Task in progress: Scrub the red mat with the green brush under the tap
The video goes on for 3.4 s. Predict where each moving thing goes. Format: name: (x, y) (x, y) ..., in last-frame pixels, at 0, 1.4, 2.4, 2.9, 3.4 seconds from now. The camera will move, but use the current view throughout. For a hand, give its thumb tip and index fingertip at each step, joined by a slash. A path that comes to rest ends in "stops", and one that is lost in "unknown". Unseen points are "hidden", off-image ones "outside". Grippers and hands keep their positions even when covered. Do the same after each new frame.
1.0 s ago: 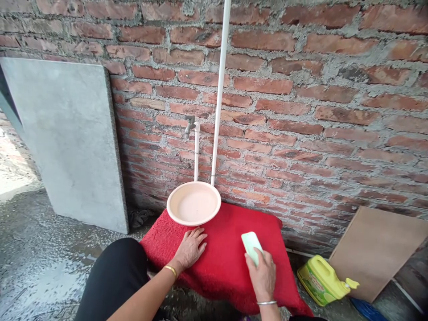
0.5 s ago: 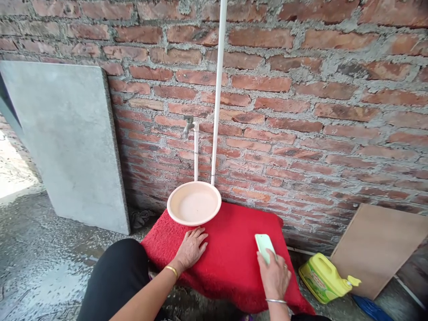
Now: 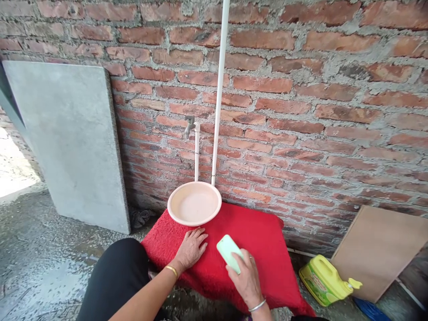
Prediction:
light green scrub brush: (231, 253) (243, 245) (229, 246) (234, 239) (265, 240)
right hand: (232, 262)/(233, 253) (240, 254)/(245, 248) (228, 254)/(232, 247) (230, 247)/(235, 242) (258, 242)/(266, 242)

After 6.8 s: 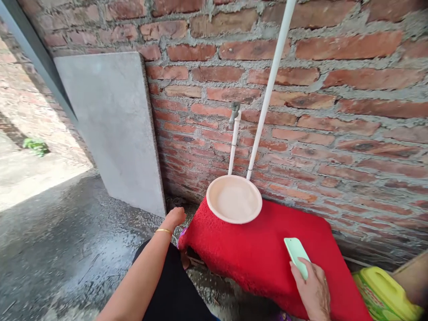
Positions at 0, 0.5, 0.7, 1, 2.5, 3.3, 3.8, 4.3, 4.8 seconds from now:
light green scrub brush: (298, 257) (259, 243) (316, 259) (304, 259) (267, 226) (270, 218) (264, 210) (340, 237) (265, 217)
right hand: (294, 263)/(297, 258) (259, 254)/(259, 247) (310, 264)/(314, 262) (300, 267)/(302, 263) (266, 234)/(267, 229) (267, 224)/(269, 221) (262, 214)/(264, 212) (330, 234)/(336, 237) (262, 223)/(264, 219)

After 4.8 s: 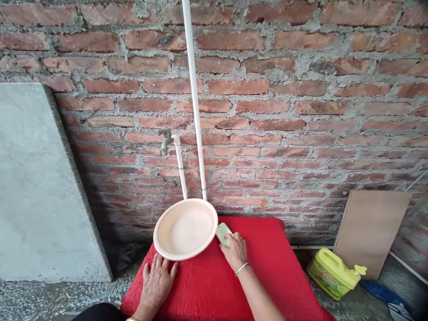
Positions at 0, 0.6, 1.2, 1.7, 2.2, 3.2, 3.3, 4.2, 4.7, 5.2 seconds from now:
light green scrub brush: (225, 235) (268, 245) (292, 247) (260, 245) (253, 253) (271, 243) (291, 247) (315, 279) (239, 282) (318, 272)
right hand: (224, 244)/(225, 238) (267, 253)/(269, 249) (286, 252)/(292, 250) (260, 252)/(262, 247) (255, 262)/(256, 256) (269, 249)/(273, 245) (286, 250)/(291, 250) (306, 281)/(311, 280) (241, 301)/(240, 288) (317, 276)/(319, 279)

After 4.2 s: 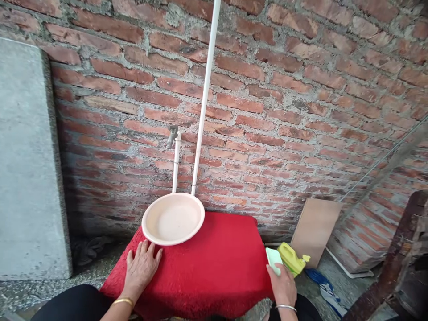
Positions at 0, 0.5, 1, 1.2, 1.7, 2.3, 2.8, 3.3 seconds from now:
light green scrub brush: (275, 262) (217, 266) (278, 257) (259, 258) (209, 259) (242, 268) (242, 276) (198, 273)
right hand: (269, 263)/(272, 263) (218, 281)/(217, 271) (277, 259)/(277, 262) unknown

